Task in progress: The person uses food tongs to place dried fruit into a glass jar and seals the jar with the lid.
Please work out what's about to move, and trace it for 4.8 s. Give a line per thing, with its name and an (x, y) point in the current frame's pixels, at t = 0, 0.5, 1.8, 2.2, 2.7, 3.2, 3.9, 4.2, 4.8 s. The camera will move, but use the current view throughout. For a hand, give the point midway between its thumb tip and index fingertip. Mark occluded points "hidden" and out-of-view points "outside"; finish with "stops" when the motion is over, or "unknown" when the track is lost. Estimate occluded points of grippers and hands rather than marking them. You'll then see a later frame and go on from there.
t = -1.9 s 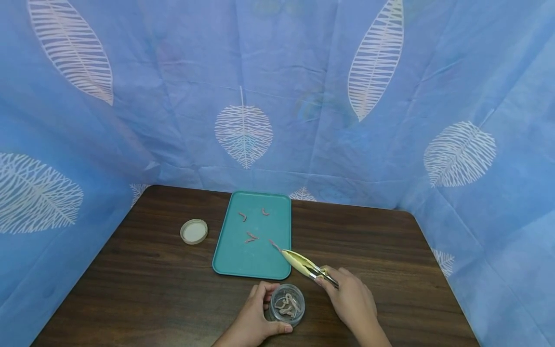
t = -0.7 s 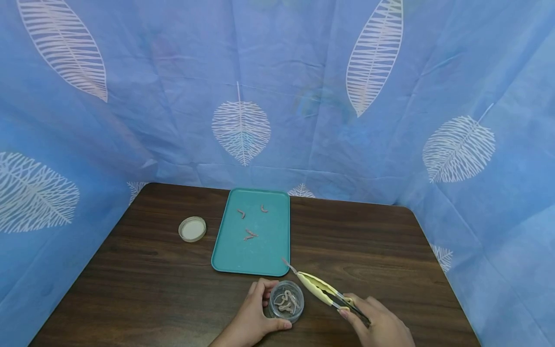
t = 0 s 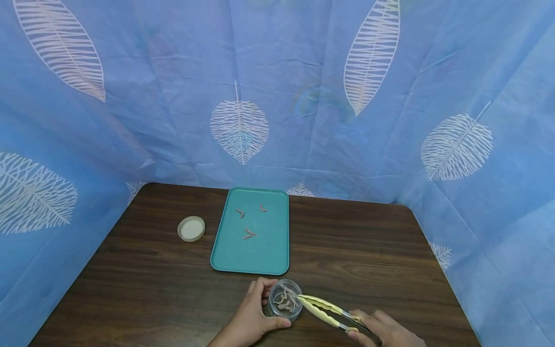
yellow-tipped metal tongs: (334, 315) (334, 317) (330, 288) (320, 275) (304, 248) (294, 236) (279, 238) (275, 238) (272, 240)
right hand: (354, 323) (354, 325) (344, 291) (334, 280) (317, 253) (306, 241) (293, 243) (290, 244) (286, 246)

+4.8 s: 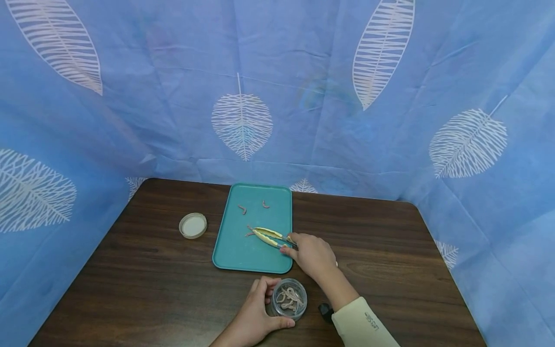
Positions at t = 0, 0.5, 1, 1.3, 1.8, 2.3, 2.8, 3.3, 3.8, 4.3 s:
yellow-tipped metal tongs: (275, 238) (277, 240) (285, 241) (294, 246) (306, 257) (324, 276) (336, 294) (336, 311) (335, 312) (337, 298)
pinkish dried fruit strip: (251, 228) (253, 228) (259, 226) (267, 227) (277, 233) (291, 252) (297, 271) (294, 291) hidden hidden
right hand: (290, 244) (291, 244) (300, 246) (309, 253) (323, 266) (341, 287) (351, 307) (353, 321) (351, 322) (351, 305)

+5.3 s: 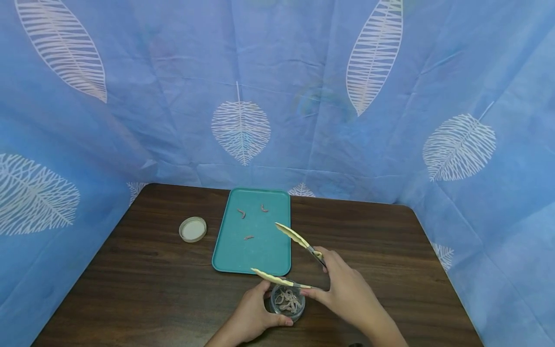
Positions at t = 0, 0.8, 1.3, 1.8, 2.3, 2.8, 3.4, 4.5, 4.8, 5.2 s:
yellow-tipped metal tongs: (298, 265) (279, 244) (273, 246) (268, 247) (267, 246) (269, 248) (280, 252) (310, 275) (315, 286) (323, 302)
pinkish dried fruit strip: (250, 237) (250, 237) (250, 237) (250, 237) (245, 239) (246, 240) (257, 242) (284, 258) (287, 266) (288, 282)
right hand: (313, 269) (294, 247) (286, 247) (282, 252) (283, 255) (287, 259) (298, 263) (331, 295) (337, 301) (344, 319)

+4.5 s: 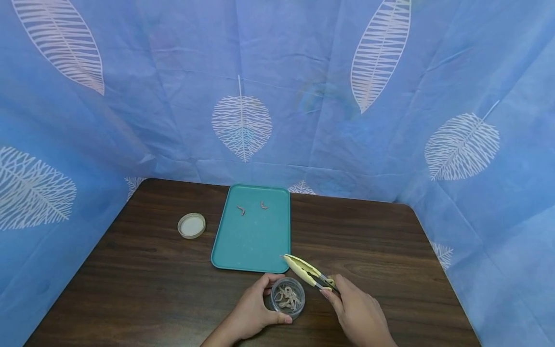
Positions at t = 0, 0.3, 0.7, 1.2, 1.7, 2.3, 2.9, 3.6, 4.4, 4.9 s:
yellow-tipped metal tongs: (310, 274) (316, 285) (323, 301) (325, 307) (331, 297) (334, 286) (327, 271) (296, 243) (282, 222) (279, 219)
pinkish dried fruit strip: (284, 256) (288, 264) (288, 280) (290, 287) hidden hidden hidden hidden hidden hidden
right hand: (332, 293) (337, 300) (344, 318) (344, 322) (346, 307) (347, 291) (341, 276) (309, 247) (297, 230) (295, 224)

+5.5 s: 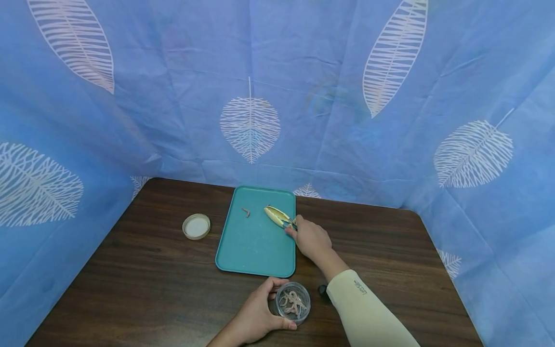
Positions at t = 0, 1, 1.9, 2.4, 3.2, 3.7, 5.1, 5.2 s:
yellow-tipped metal tongs: (281, 218) (282, 226) (294, 244) (301, 258) (314, 282) (320, 304) (329, 312) (329, 310)
curved dried fruit strip: (268, 208) (268, 213) (276, 228) (281, 239) (292, 260) (293, 278) hidden hidden
right hand: (297, 229) (298, 239) (310, 257) (318, 273) (331, 299) (339, 321) stops

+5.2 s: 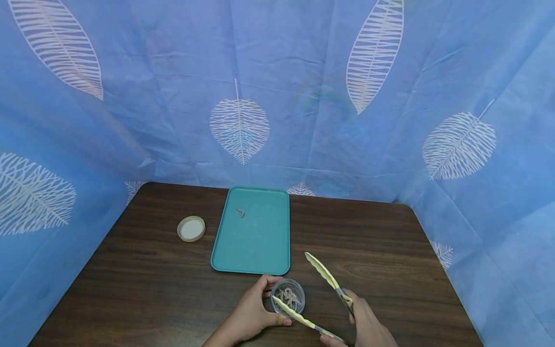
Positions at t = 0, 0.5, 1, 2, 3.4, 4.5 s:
yellow-tipped metal tongs: (323, 305) (321, 294) (316, 277) (274, 236) (257, 220) (264, 223)
right hand: (336, 313) (334, 303) (327, 285) (290, 242) (272, 225) (280, 229)

